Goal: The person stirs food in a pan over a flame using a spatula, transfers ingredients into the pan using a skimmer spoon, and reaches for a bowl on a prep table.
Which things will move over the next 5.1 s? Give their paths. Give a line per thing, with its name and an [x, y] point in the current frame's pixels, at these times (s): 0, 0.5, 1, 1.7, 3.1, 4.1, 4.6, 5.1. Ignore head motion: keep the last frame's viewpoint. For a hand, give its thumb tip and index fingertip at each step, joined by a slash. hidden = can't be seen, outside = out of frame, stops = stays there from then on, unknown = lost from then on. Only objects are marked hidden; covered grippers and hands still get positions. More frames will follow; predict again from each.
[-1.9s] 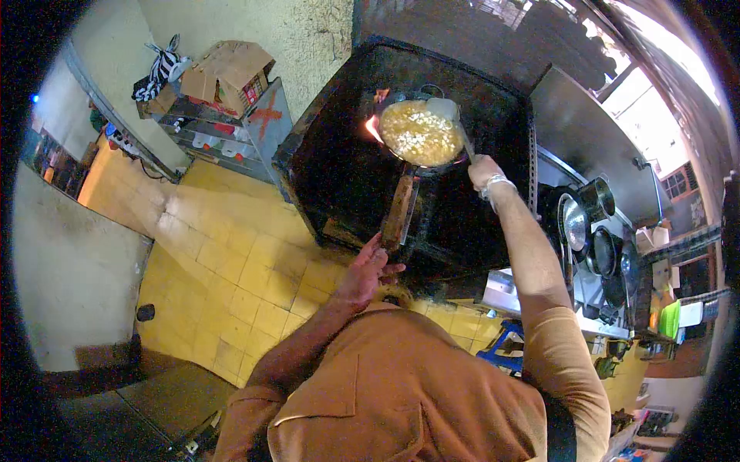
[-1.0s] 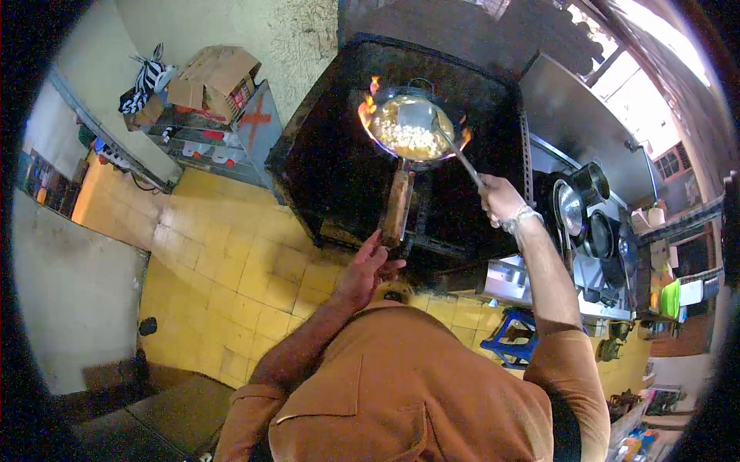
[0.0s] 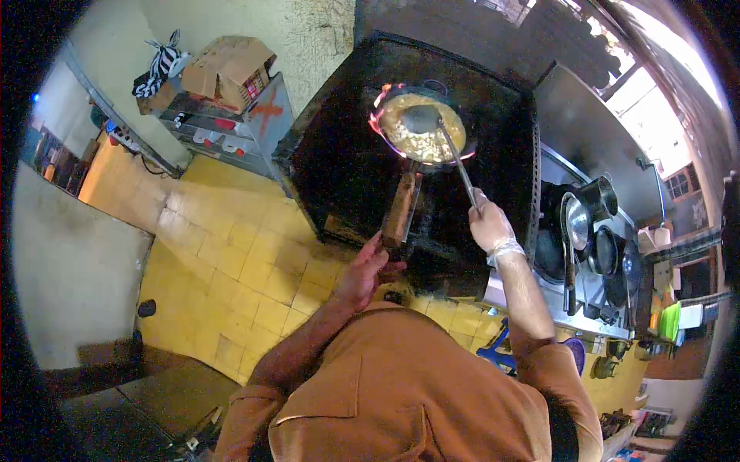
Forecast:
long metal spatula: [450, 144] [434, 151] [440, 154] [464, 150] [472, 134] [464, 128] [454, 146] [455, 158]
right hand: [475, 209]/[477, 189] [465, 219]/[467, 193] [473, 215]/[472, 188] [490, 207]/[489, 188] [520, 180]/[508, 159] [473, 166]/[470, 169] [473, 186]/[467, 180] [485, 217]/[483, 203]

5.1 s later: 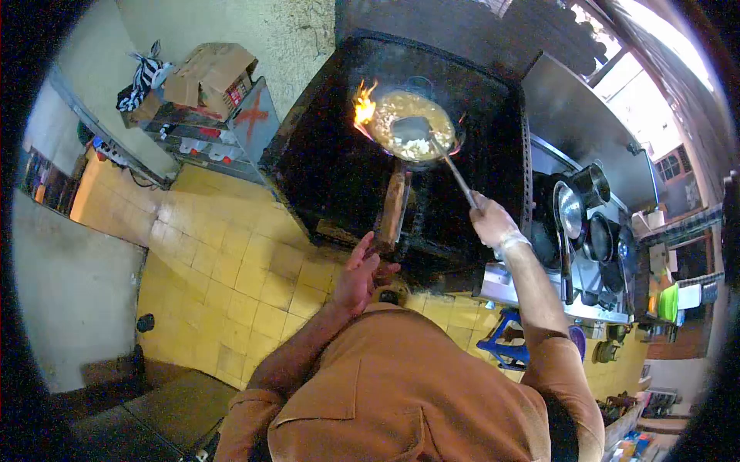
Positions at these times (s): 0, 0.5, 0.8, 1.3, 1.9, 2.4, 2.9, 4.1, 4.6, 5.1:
long metal spatula: [444, 156] [438, 132] [442, 119] [448, 139] [449, 133] [424, 140] [413, 148] [434, 132] [410, 138] [421, 135]
left hand: [377, 257]/[372, 237] [377, 259]/[373, 238] [378, 259]/[374, 238] [378, 257]/[372, 235] [379, 260]/[376, 237] [367, 263]/[362, 238] [259, 319]/[272, 326] [253, 307]/[260, 316] [220, 268]/[229, 269] [234, 272]/[233, 264]
right hand: [477, 214]/[475, 200] [458, 179]/[458, 170] [455, 160]/[454, 155] [473, 188]/[471, 175] [470, 185]/[468, 178] [453, 185]/[449, 170] [431, 203]/[430, 189] [436, 179]/[435, 175] [410, 201]/[417, 190] [413, 182]/[418, 177]

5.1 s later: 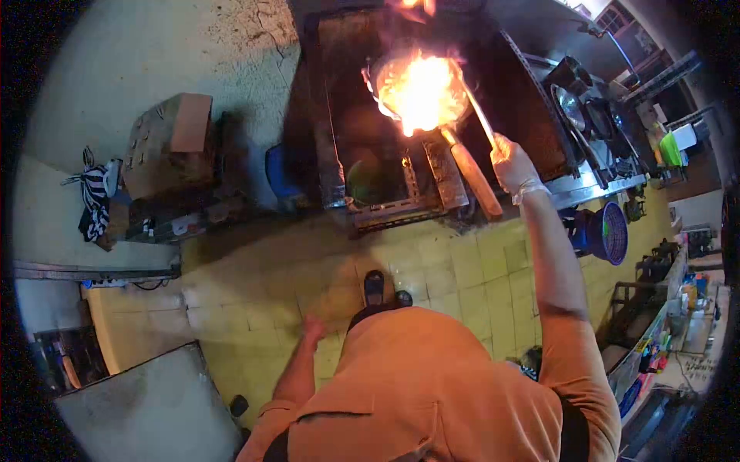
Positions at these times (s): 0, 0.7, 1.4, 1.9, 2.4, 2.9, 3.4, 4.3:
long metal spatula: [472, 102] [460, 110] [458, 104] [477, 93] [586, 114] [581, 131] [589, 138] [589, 138]
left hand: [322, 316]/[313, 308] [321, 314]/[320, 309] [313, 323]/[317, 324] [356, 310]/[356, 307] [400, 296]/[397, 293] [398, 322]/[390, 315] [376, 296]/[372, 295] [442, 348]/[434, 342]
right hand: [497, 151]/[493, 144] [487, 161]/[482, 149] [482, 158]/[479, 149] [519, 151]/[508, 140] [599, 136]/[599, 137] [596, 163]/[592, 162] [502, 371]/[497, 374] [519, 407]/[515, 406]

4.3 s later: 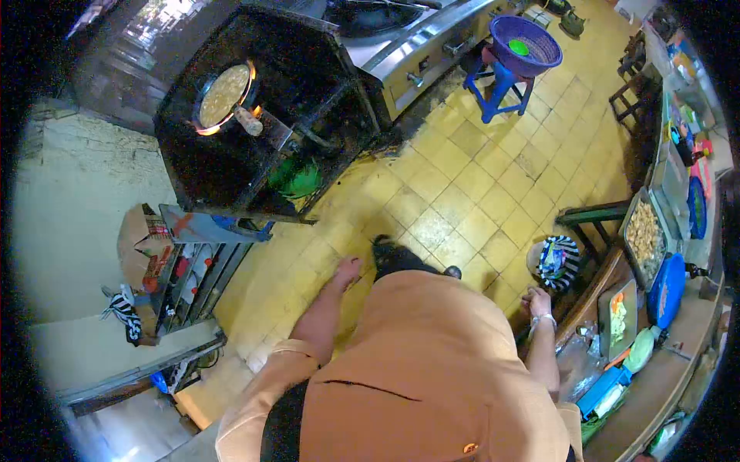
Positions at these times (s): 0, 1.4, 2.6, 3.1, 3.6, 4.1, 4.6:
left hand: [362, 261]/[359, 261] [486, 118]/[477, 118] [489, 74]/[480, 79] [566, 199]/[560, 200] [543, 224]/[544, 225] [527, 211]/[526, 209] [477, 168]/[475, 172]
right hand: [532, 287]/[528, 289] [588, 207]/[586, 207] [599, 95]/[601, 99] [578, 73]/[578, 75] [549, 91]/[553, 94] [551, 91]/[555, 94] [484, 63]/[485, 64]

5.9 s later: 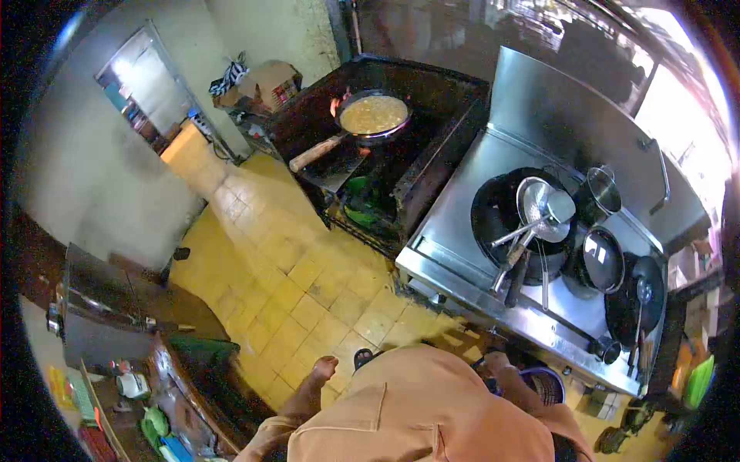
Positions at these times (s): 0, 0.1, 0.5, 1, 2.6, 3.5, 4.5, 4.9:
long metal spatula: [534, 224] [534, 224] [534, 224] [534, 224] [534, 224] [534, 224] [588, 251] [575, 324]
left hand: [338, 364]/[337, 361] [338, 369]/[337, 366] [338, 369]/[338, 371] [320, 369]/[321, 370] [307, 438]/[310, 438] [361, 297]/[361, 293] [540, 291]/[538, 290] [523, 265]/[513, 248]
right hand: [484, 363]/[486, 364] [483, 373]/[488, 369] [482, 366]/[483, 367] [477, 353]/[479, 354] [307, 331]/[312, 334] [479, 373]/[480, 370] [564, 278]/[560, 279] [542, 356]/[539, 358]

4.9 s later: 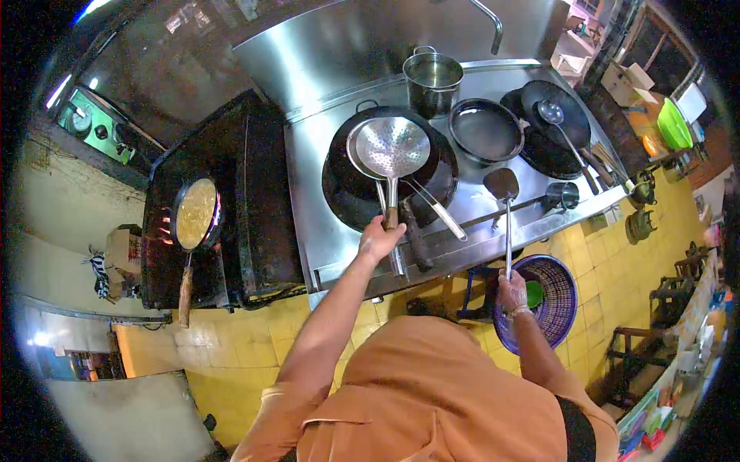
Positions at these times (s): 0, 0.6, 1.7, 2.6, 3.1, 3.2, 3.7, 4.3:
long metal spatula: [508, 216] [501, 205] [475, 212] stops
large perforated skimmer spoon: [392, 148] [392, 148] [512, 176] [476, 158] [455, 144] [444, 143] [401, 128] [211, 187]
fine mesh strainer with wire handle: [413, 182] [413, 182] [386, 149] [380, 144] [368, 150] stops
left hand: [403, 228]/[383, 218] [399, 226]/[391, 225] [443, 221]/[443, 220] [370, 237]/[378, 238] [351, 257]/[357, 257] [354, 259]/[363, 258] [297, 349]/[304, 345] [297, 432]/[304, 433]
right hand: [501, 274]/[501, 275] [485, 239]/[490, 232] [507, 269]/[507, 265] [484, 255]/[485, 251] [470, 246]/[471, 243] [461, 245]/[462, 243] [388, 263]/[396, 259] [212, 337]/[219, 321]

